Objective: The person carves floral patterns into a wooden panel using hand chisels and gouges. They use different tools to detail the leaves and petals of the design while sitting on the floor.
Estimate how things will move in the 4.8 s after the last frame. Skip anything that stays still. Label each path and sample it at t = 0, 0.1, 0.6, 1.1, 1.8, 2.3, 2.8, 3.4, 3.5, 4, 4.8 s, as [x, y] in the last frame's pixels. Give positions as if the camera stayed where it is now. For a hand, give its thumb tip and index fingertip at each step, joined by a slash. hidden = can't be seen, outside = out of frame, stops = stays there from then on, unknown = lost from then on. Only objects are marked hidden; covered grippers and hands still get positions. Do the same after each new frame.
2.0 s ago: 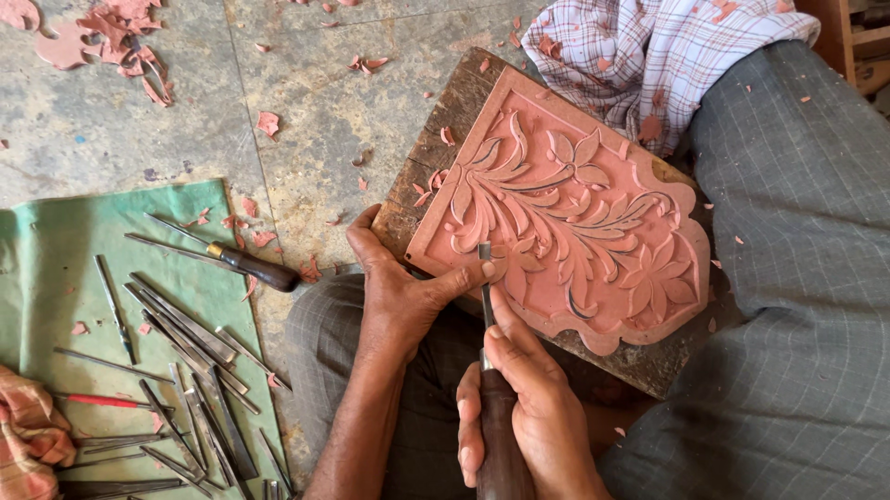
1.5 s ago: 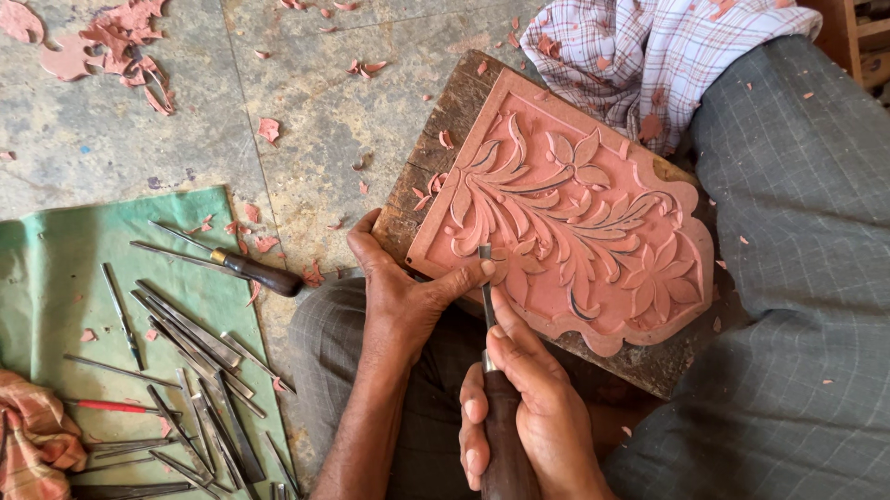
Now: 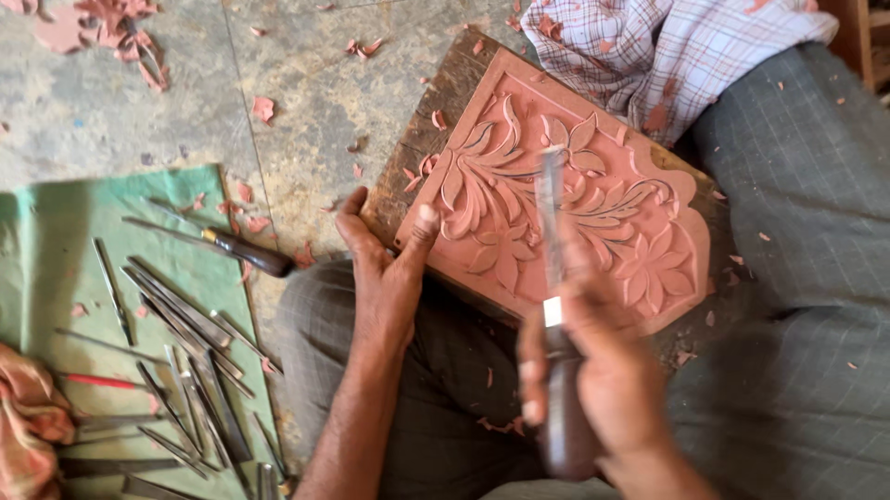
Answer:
pink floral carved panel mounted on a dark wooden board: [552, 201] [551, 203] [517, 217] [515, 226] [525, 219] [521, 218] [520, 212] [528, 215] [525, 217] [520, 216] [533, 202]
bent steel chisel with a dark wooden handle and silver ferrule: [556, 311] [608, 311] [665, 305] [654, 286] [673, 273] [667, 273] [657, 296] [623, 280] [637, 296] [655, 288] [607, 289]
left hand: [431, 210]/[366, 185] [434, 218]/[344, 190] [553, 320]/[408, 267] [549, 280]/[411, 258] [553, 269]/[423, 250] [550, 267]/[422, 248] [536, 274]/[417, 255] [554, 289]/[427, 248] [553, 284]/[430, 247] [543, 274]/[418, 248] [491, 295]/[419, 256]
right hand: [578, 293]/[558, 224] [623, 301]/[614, 220] [693, 369]/[669, 284] [699, 329]/[651, 269] [720, 300]/[689, 262] [708, 302]/[679, 267] [707, 333]/[680, 294] [669, 321]/[637, 270] [674, 327]/[645, 282] [702, 317]/[676, 287] [635, 338]/[622, 278]

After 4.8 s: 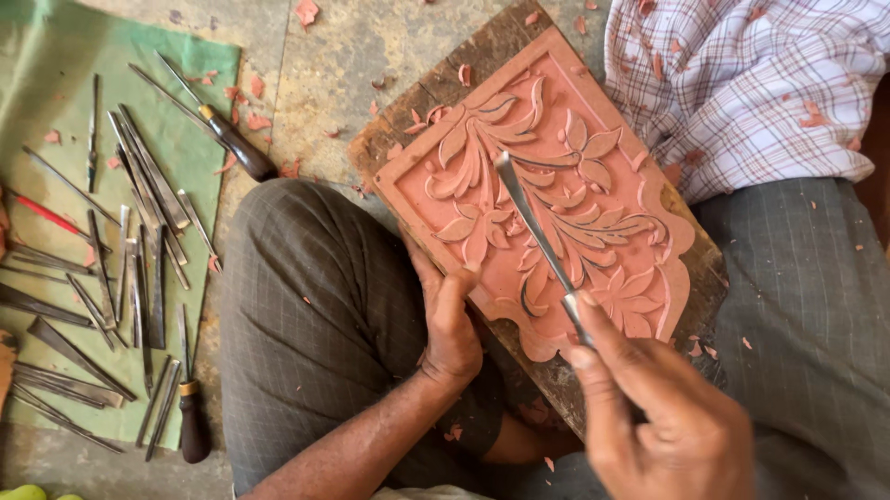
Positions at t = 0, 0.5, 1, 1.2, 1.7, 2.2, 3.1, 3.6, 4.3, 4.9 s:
bent steel chisel with a dark wooden handle and silver ferrule: [574, 306] [611, 331] [569, 355] [581, 297] [610, 327] [581, 347] [608, 326] [575, 345] [595, 335] [582, 308]
left hand: [464, 273]/[411, 212] [519, 271]/[417, 206] [496, 269]/[417, 213] [467, 267]/[411, 211] [498, 267]/[422, 207] [506, 265]/[420, 212] [499, 263]/[428, 204] [505, 257]/[424, 205] [511, 262]/[422, 202] [475, 251]/[423, 200]
right hand: [581, 359]/[592, 301] [645, 374]/[624, 329] [573, 392]/[580, 340] [582, 358]/[600, 308] [637, 366]/[618, 323] [599, 399]/[595, 353] [643, 364]/[626, 326] [586, 389]/[586, 336] [623, 382]/[613, 338] [598, 361]/[607, 308]

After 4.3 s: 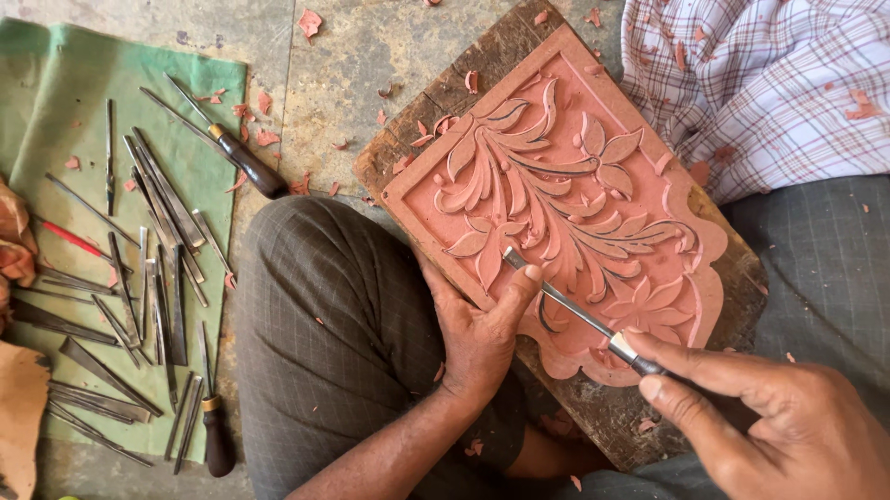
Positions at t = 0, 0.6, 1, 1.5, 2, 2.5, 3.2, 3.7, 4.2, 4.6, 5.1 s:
bent steel chisel with a dark wooden handle and silver ferrule: [623, 347] [608, 322] [602, 354] [612, 324] [599, 355] [635, 305] [649, 345] [646, 353] [645, 346] [633, 303] [647, 367]
left hand: [531, 275]/[436, 213] [492, 266]/[437, 211] [525, 268]/[437, 207] [516, 274]/[427, 214] [527, 260]/[434, 202] [493, 270]/[424, 214] [545, 277]/[427, 213] [547, 278]/[430, 209] [543, 273]/[432, 209] [549, 287]/[423, 200] [547, 280]/[436, 206]
right hand: [655, 397]/[643, 350] [628, 378]/[635, 322] [627, 405]/[625, 360] [625, 377]/[635, 318] [624, 407]/[622, 361] [636, 357]/[660, 299] [688, 408]/[677, 357] [675, 410]/[665, 349] [678, 399]/[667, 341] [673, 365]/[670, 310] [673, 426]/[662, 366]

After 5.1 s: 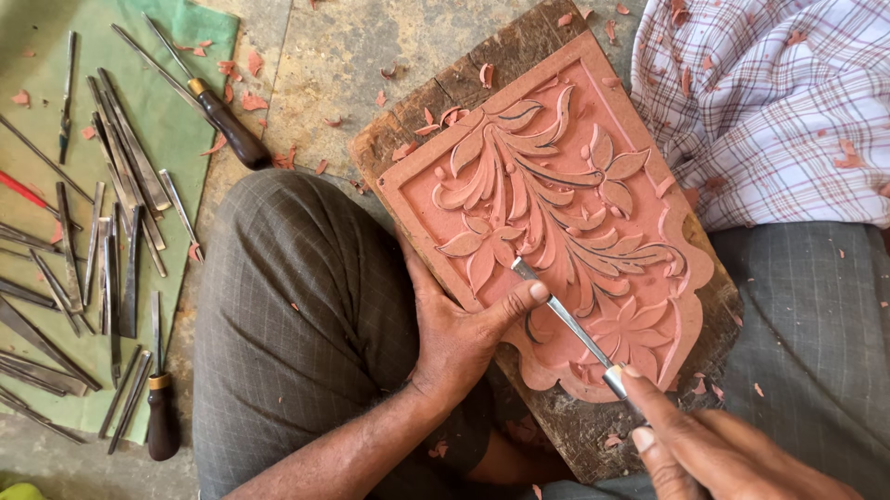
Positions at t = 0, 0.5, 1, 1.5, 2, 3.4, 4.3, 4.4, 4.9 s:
bent steel chisel with a dark wooden handle and silver ferrule: [619, 381] [617, 370] [621, 306] [607, 379] [616, 360] [606, 341] [598, 351] [589, 365] [582, 369]
left hand: [538, 289]/[432, 204] [534, 286]/[425, 207] [538, 290]/[431, 198] [537, 291]/[434, 206] [527, 276]/[432, 203] [526, 290]/[440, 210] [523, 291]/[436, 214] [521, 282]/[439, 214] [514, 277]/[431, 214]
right hand: [638, 439]/[633, 381] [648, 425]/[642, 368] [661, 368]/[651, 308] [634, 444]/[632, 397] [644, 403]/[632, 346] [642, 387]/[640, 334] [627, 405]/[618, 348] [611, 415]/[608, 362] [602, 417]/[601, 366]

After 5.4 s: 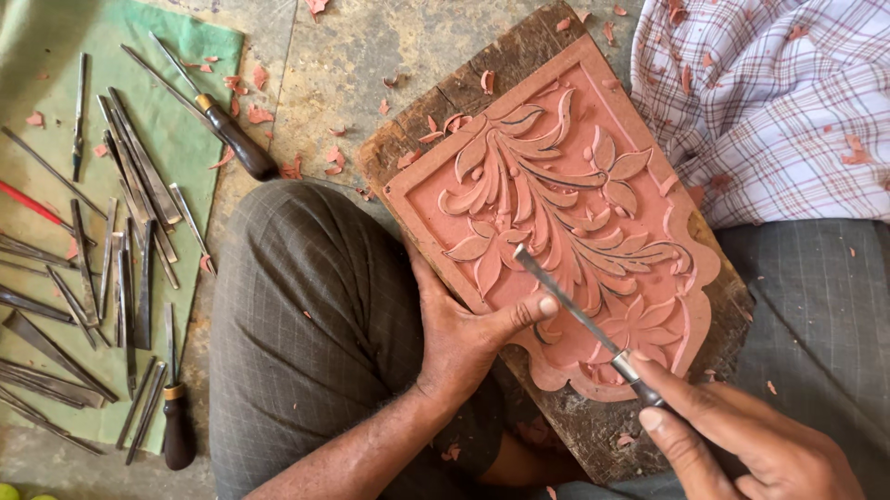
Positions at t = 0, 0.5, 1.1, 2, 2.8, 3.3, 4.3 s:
bent steel chisel with a dark wooden handle and silver ferrule: [626, 365] [624, 366] [618, 368] [625, 369] [623, 369] [592, 352] [614, 366]
left hand: [548, 297]/[438, 202] [535, 279]/[439, 205] [535, 275]/[433, 184] [537, 275]/[434, 182] [538, 274]/[434, 186] [527, 264]/[426, 189] [539, 268]/[445, 180]
right hand: [648, 414]/[642, 356] [654, 423]/[652, 368] [648, 419]/[640, 361] [658, 417]/[650, 359] [657, 420]/[651, 366] [624, 407]/[613, 353] [632, 411]/[630, 351]

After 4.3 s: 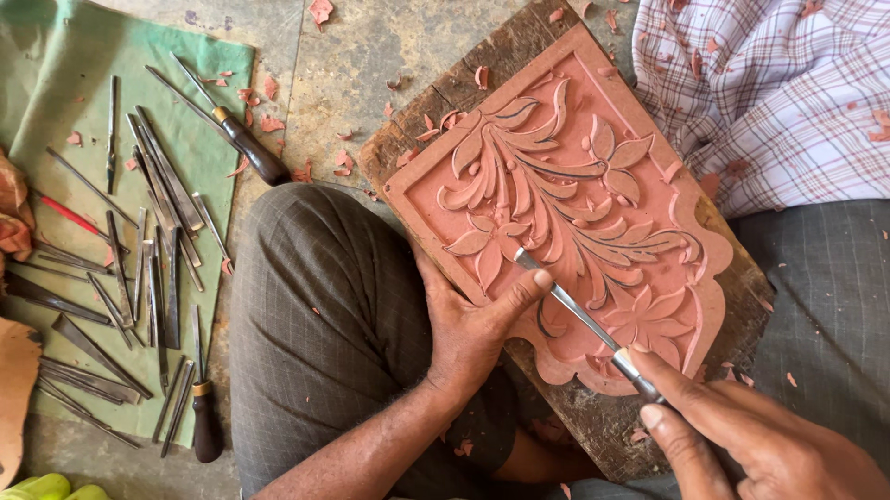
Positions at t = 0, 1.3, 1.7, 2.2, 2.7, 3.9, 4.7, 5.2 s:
pink floral carved panel mounted on a dark wooden board: [556, 211] [557, 216] [562, 215] [565, 221] [561, 199] [614, 282] [624, 209] [637, 178]
bent steel chisel with a dark wooden handle and silver ferrule: [626, 362] [631, 366] [618, 363] [744, 326] [866, 286] [845, 277] [802, 226] [858, 232]
left hand: [540, 262]/[446, 176] [544, 271]/[438, 181] [536, 265]/[435, 183] [412, 230]/[415, 187] [401, 239]/[414, 201] [564, 392]/[488, 302] [554, 292]/[539, 225] [578, 236]/[546, 123]
right hand: [644, 409]/[642, 347] [656, 416]/[645, 354] [645, 417]/[640, 361] [768, 393]/[794, 316] [838, 361]/[889, 308] [803, 313]/[826, 292] [770, 245]/[800, 241] [828, 255]/[835, 190]

